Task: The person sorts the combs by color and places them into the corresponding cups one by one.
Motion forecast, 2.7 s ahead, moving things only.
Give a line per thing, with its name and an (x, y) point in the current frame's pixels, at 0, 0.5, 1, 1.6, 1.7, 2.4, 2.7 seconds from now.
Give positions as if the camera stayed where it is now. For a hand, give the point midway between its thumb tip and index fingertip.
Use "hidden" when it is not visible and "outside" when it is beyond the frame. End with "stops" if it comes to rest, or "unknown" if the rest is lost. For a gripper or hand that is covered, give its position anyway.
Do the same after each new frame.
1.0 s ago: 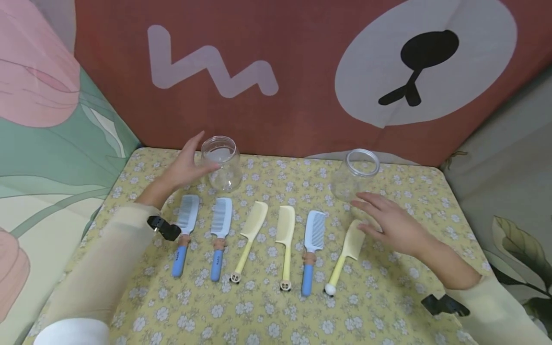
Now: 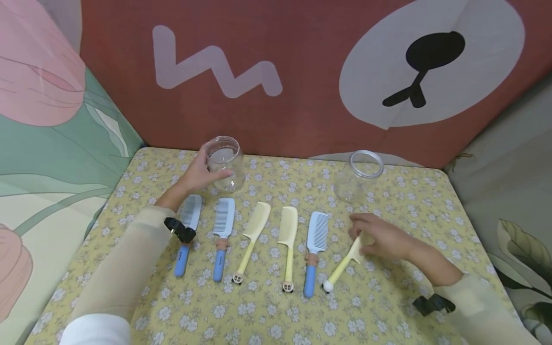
yellow comb: (349, 257) (356, 257) (358, 239) (351, 231) (351, 226) (348, 163) (324, 138)
right hand: (361, 248) (368, 239) (377, 206) (366, 196) (367, 190) (366, 123) (344, 92)

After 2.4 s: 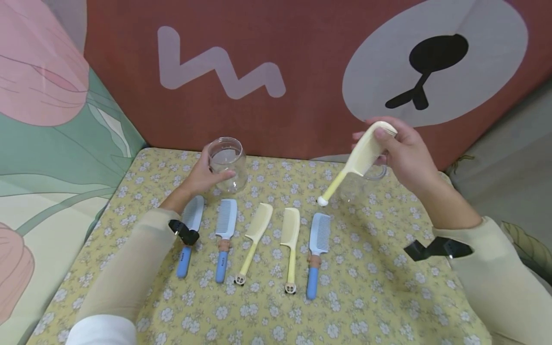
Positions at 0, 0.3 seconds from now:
yellow comb: (352, 165) (328, 140)
right hand: (370, 125) (348, 94)

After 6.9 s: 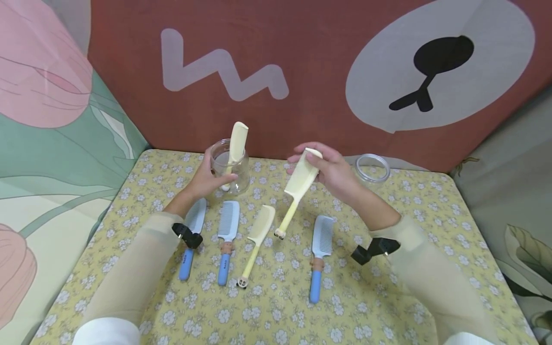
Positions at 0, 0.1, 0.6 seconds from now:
yellow comb: (296, 196) (296, 185) (279, 136)
right hand: (301, 152) (302, 140) (284, 86)

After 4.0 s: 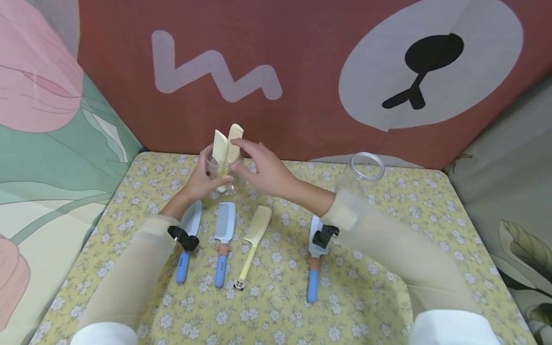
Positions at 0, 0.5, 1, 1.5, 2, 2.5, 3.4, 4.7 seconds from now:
yellow comb: (254, 245) (254, 245) (254, 245) (254, 245) (256, 245) (260, 242) (254, 229) (265, 145)
right hand: (234, 154) (250, 203) (259, 221) (260, 219) (263, 223) (267, 220) (260, 196) (278, 104)

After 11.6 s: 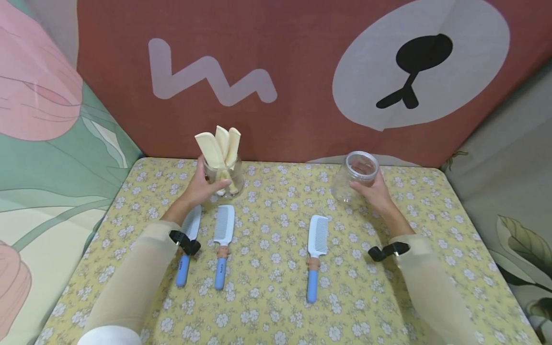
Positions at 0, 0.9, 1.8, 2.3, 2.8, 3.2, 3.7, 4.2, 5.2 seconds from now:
blue comb: (188, 245) (188, 245) (188, 245) (188, 243) (189, 246) (190, 244) (192, 241) (209, 217) (286, 152)
left hand: (220, 165) (213, 174) (193, 213) (192, 215) (194, 211) (191, 207) (196, 199) (207, 178) (289, 110)

